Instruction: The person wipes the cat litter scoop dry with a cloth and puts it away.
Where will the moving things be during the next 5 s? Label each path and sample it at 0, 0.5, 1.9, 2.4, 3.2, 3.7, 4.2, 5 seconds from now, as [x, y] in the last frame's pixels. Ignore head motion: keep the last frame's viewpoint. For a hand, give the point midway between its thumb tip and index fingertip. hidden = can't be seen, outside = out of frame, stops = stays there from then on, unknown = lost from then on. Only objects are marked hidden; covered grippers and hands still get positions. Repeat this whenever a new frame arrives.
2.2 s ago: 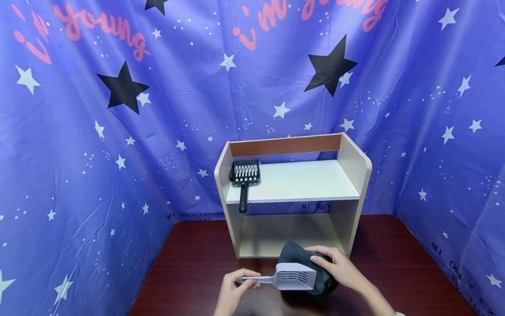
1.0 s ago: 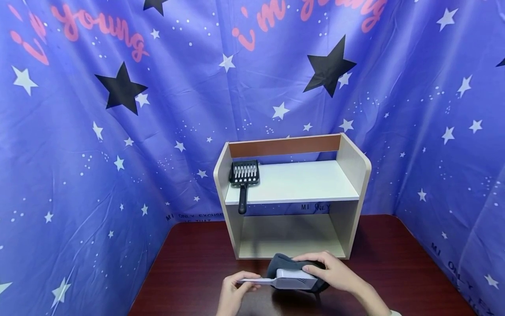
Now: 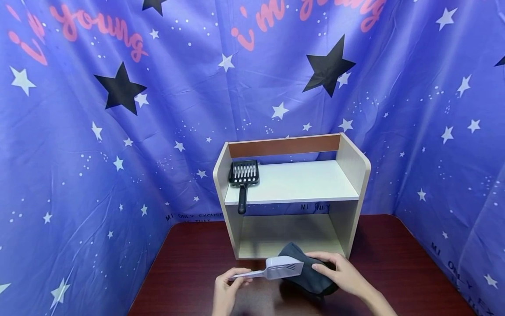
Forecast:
light lavender litter scoop: [276, 269] [276, 267] [279, 257] [279, 258] [276, 254] stops
dark gray cloth: [309, 270] [313, 274] [314, 268] [310, 259] [303, 265] [301, 269] [300, 273] [300, 278]
left hand: [252, 275] [251, 273] [262, 279] [274, 285] [278, 280] stops
right hand: [313, 263] [318, 266] [322, 257] [317, 252] [308, 258] [306, 263] [304, 266] [301, 271]

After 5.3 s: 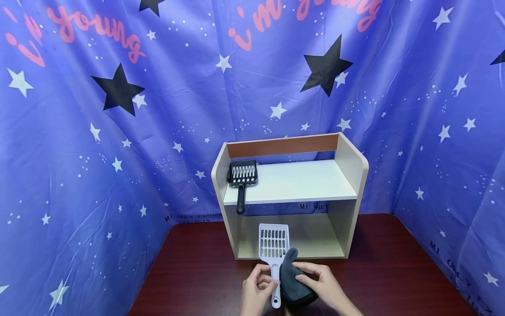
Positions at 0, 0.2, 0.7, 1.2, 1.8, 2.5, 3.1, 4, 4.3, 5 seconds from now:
light lavender litter scoop: [274, 251] [275, 252] [275, 254] [281, 258] [282, 257] [276, 246] [274, 205] [271, 176] stops
dark gray cloth: [297, 281] [298, 283] [301, 289] [315, 271] [309, 274] [302, 283] [314, 286] [320, 288] stops
left hand: [279, 278] [280, 279] [278, 279] [283, 284] [286, 285] [280, 271] [273, 226] [276, 188] stops
right hand: [298, 272] [297, 273] [305, 278] [320, 260] [313, 266] [306, 275] [325, 277] [330, 278] [330, 278] [331, 272]

